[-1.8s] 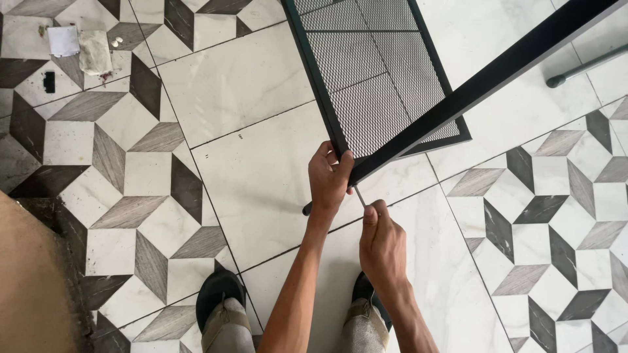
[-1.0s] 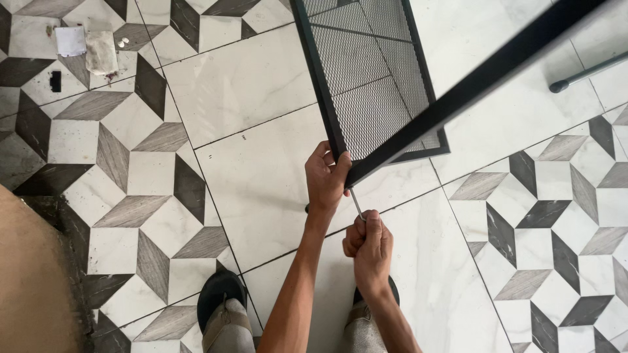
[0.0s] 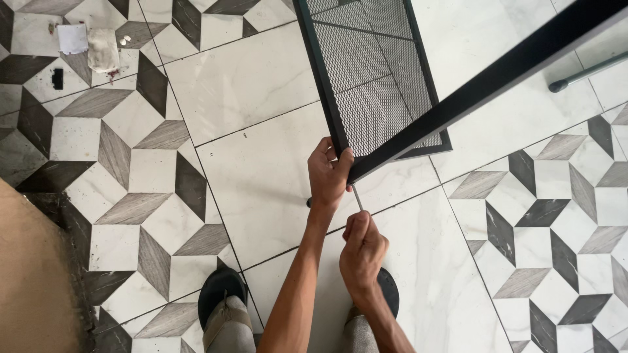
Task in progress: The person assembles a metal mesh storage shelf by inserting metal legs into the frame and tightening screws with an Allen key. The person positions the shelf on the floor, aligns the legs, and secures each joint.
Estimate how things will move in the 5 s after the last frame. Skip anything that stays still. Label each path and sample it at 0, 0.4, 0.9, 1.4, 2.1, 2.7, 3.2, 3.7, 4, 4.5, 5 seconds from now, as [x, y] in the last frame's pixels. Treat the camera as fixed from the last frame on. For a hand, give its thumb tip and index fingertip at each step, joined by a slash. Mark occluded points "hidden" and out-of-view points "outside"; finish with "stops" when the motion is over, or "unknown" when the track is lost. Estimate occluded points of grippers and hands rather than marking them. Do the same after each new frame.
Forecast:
black metal shelf leg: [471, 94] [459, 87] [487, 111] [418, 95] [420, 98] [423, 99] [429, 99] [437, 95] [462, 105] [464, 105] [467, 104]
silver Allen key: [358, 200] [353, 198] [354, 204] [347, 220] [357, 200] [351, 197] [356, 193] [351, 194] stops
right hand: [365, 210]/[348, 232] [363, 211]/[351, 231] [348, 211]/[346, 223] [345, 223]/[349, 214] [362, 217]/[361, 214] [360, 210]/[357, 208] [357, 204]/[361, 219] [354, 205]/[342, 224] [365, 207]/[341, 225] [363, 204]/[350, 232] [360, 205]/[363, 235]

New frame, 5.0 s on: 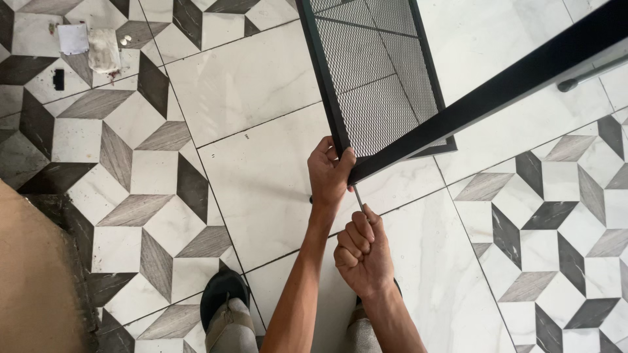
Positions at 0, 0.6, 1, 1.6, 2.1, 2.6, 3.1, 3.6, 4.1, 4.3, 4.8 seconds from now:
black metal shelf leg: [479, 103] [483, 110] [475, 95] [481, 94] [471, 91] [489, 100] [421, 83] [395, 82] [346, 79] [346, 78] [334, 78]
silver Allen key: [359, 199] [362, 197] [359, 196] [358, 198] [356, 198] [361, 196] [372, 206] [354, 198] [347, 204] [340, 205] [337, 189]
left hand: [353, 148]/[351, 147] [356, 147]/[353, 148] [351, 146]/[349, 146] [352, 146]/[351, 146] [350, 144]/[348, 144] [353, 146]/[352, 147] [339, 142]/[341, 143] [334, 139]/[338, 141] [320, 134]/[327, 142] [318, 133]/[327, 140] [312, 132]/[323, 142]
right hand: [367, 207]/[370, 238] [363, 207]/[363, 223] [373, 199]/[356, 231] [371, 202]/[355, 221] [353, 211]/[363, 223] [363, 206]/[361, 229] [378, 204]/[375, 209] [363, 212]/[351, 202] [369, 211]/[343, 209] [356, 210]/[339, 212] [344, 197]/[344, 192]

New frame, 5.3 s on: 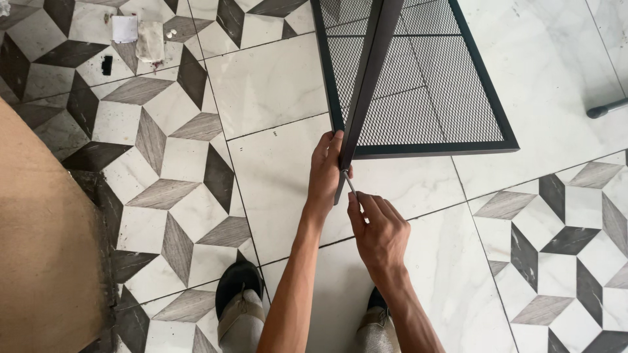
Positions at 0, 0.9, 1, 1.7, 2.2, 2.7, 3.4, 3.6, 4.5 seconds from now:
black metal shelf leg: [366, 83] [376, 77] [378, 74] [377, 74] [374, 74] [366, 75] [369, 77] [371, 76] outside
silver Allen key: [351, 187] [350, 185] [351, 184] [351, 189] [351, 191] [351, 195] [353, 195] [353, 196] [354, 172]
left hand: [339, 131]/[349, 144] [344, 137]/[352, 146] [334, 150]/[340, 147] [348, 178]/[363, 180] [348, 182]/[358, 182] [347, 183]/[358, 186] [351, 180]/[359, 183] [353, 181]/[360, 184] [332, 166]/[344, 167]
right hand: [353, 194]/[357, 201] [349, 194]/[353, 222] [351, 194]/[354, 225] [352, 203]/[352, 223] [353, 200]/[345, 214] [352, 207]/[354, 213] [357, 199]/[345, 207] [355, 199]/[344, 207] [366, 181]/[360, 197]

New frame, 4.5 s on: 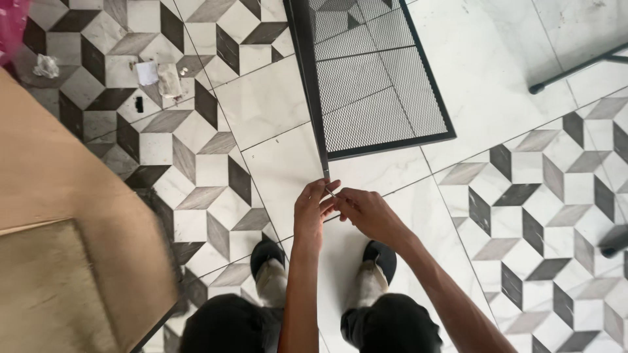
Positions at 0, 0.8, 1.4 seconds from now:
silver Allen key: [332, 193] outside outside
left hand: [319, 185]/[328, 182] [482, 283]/[475, 277] outside
right hand: [339, 200]/[337, 207] outside outside

